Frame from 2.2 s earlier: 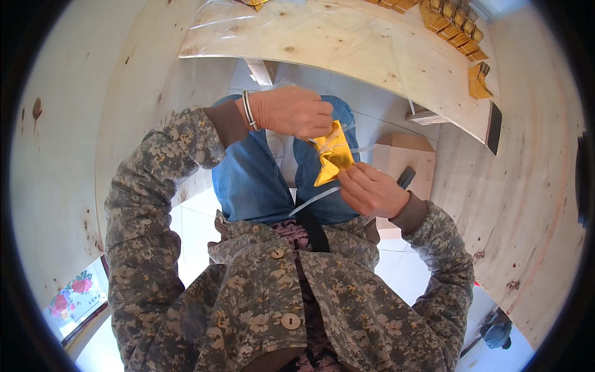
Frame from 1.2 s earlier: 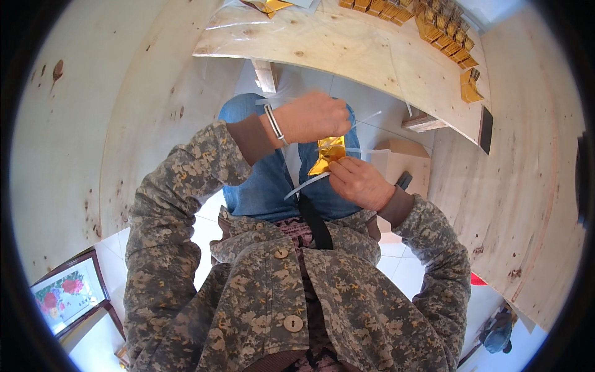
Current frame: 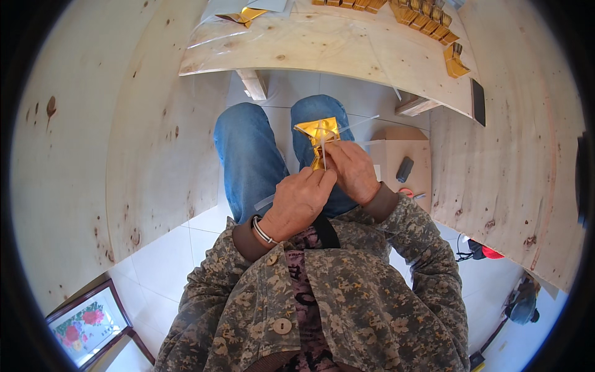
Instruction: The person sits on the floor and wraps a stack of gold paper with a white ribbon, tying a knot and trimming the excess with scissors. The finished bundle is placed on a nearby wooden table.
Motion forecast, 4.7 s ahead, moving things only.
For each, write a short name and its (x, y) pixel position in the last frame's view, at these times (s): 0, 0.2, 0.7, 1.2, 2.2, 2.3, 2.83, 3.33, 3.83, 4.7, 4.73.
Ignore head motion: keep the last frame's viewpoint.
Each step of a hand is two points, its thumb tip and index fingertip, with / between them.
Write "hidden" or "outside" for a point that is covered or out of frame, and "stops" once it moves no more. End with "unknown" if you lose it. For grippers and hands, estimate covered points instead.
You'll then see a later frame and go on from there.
stack of folded gold paper: (321, 138) (320, 137) (325, 135) (331, 124) (330, 148) stops
white translucent ribbon: (324, 149) (324, 150) (326, 139) (343, 128) (334, 154) stops
left hand: (321, 186)/(328, 178) (324, 187)/(333, 178) (324, 145)/(317, 134) (337, 138)/(334, 134) (332, 134)/(328, 130) (332, 136)/(328, 130) (330, 139)/(328, 130) (324, 142)/(327, 130) (327, 140)/(328, 130) stops
right hand: (325, 161)/(325, 146) (319, 164)/(324, 146) (323, 157)/(324, 147) (323, 156)/(326, 148) (338, 172)/(339, 161) (338, 174)/(338, 164) (334, 178)/(332, 168) stops

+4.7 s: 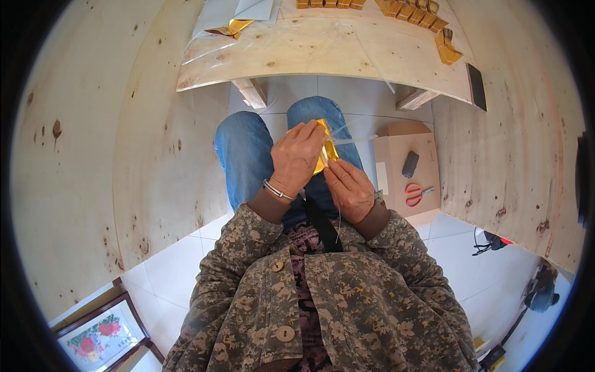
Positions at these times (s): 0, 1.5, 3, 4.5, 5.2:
white translucent ribbon: (327, 151) (322, 147) (327, 137) (328, 140) (330, 142)
left hand: (325, 138)/(321, 129) (317, 133)/(315, 129) (320, 133)/(319, 127) (319, 143)/(314, 140) (320, 142)/(314, 141)
right hand: (333, 181)/(328, 168) (335, 185)/(331, 175) (340, 183)/(339, 175) (343, 184)/(339, 176) (353, 122)/(345, 127)

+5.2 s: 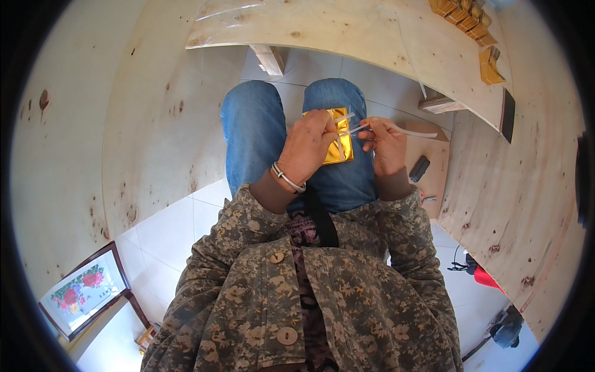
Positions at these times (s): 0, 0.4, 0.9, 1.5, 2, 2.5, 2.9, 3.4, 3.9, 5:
stack of folded gold paper: (337, 138) (339, 136) (337, 136) (338, 135) (338, 134) (338, 132) (338, 129) (334, 150) (330, 162) (348, 150)
white translucent ribbon: (345, 133) (345, 132) (342, 132) (342, 133) (342, 133) (341, 131) (339, 127) (343, 150) (337, 157) (352, 145)
left hand: (334, 132)/(328, 130) (334, 134)/(329, 131) (328, 135)/(325, 130) (327, 137)/(322, 135) (320, 137)/(317, 135) (324, 135)/(323, 137) (322, 134)/(324, 134) (327, 148)/(333, 141) (320, 145)/(314, 142) (340, 137)/(333, 136)
right hand: (374, 117)/(365, 120) (374, 121)/(367, 122) (371, 122)/(365, 124) (371, 122)/(364, 124) (373, 122)/(365, 124) (373, 120)/(365, 124) (374, 122)/(367, 123) (383, 127)/(376, 137) (346, 180)/(341, 175) (344, 169)/(339, 163)

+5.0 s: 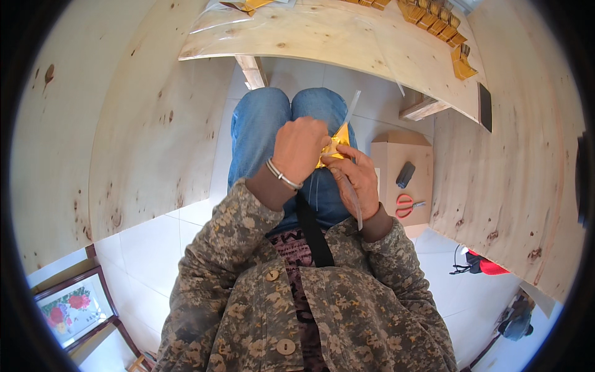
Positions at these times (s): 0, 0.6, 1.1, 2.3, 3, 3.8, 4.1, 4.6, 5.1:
left hand: (326, 138)/(319, 137) (324, 156)/(325, 145) (339, 166)/(336, 145) (339, 161)/(338, 146) (340, 160)/(338, 145) (339, 160)/(338, 146) (339, 161)/(337, 150) (339, 161)/(337, 145) (340, 161)/(339, 146)
right hand: (332, 167)/(327, 161) (335, 162)/(332, 156) (343, 156)/(342, 151) (366, 142)/(365, 135) (357, 148)/(350, 141) (351, 190)/(352, 184) (341, 195)/(341, 186) (340, 191)/(334, 184) (354, 120)/(346, 113)

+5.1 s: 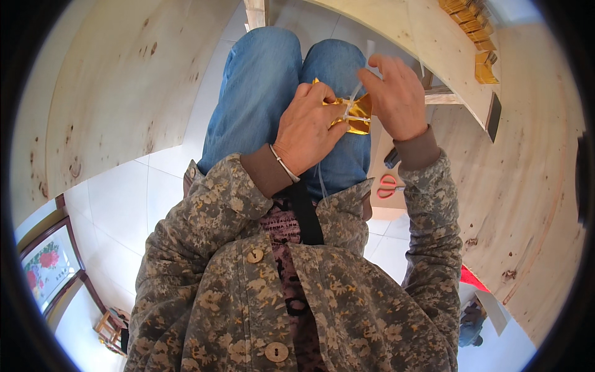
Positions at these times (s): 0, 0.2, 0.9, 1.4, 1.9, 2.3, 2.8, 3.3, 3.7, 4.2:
white translucent ribbon: (351, 102) (354, 102) (353, 106) (353, 107) (352, 108) (353, 107) (353, 112) stops
right hand: (370, 85)/(364, 74) (375, 92)/(374, 86) (364, 91)/(363, 89) (361, 90)/(360, 89) (359, 97)/(359, 94) (359, 118)/(366, 112) (358, 140)/(360, 128) (372, 143)/(367, 141) (389, 127)/(383, 127) (368, 127)/(372, 125)

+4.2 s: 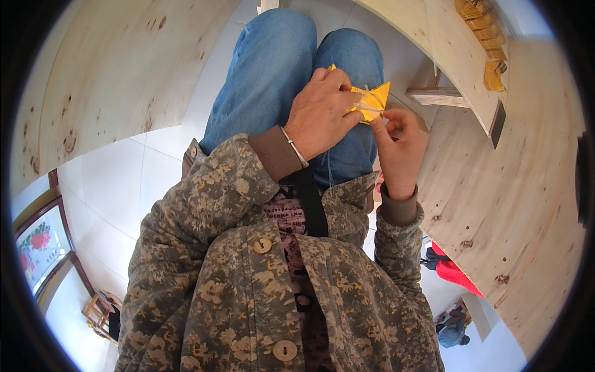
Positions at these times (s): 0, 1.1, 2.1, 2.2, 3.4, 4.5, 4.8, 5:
right hand: (379, 119)/(383, 117) (368, 105)/(369, 106) (367, 114)/(366, 113) (367, 115)/(366, 113) (368, 127)/(360, 118) (372, 90)/(364, 84) (368, 84)/(367, 80) (368, 83)/(377, 75)

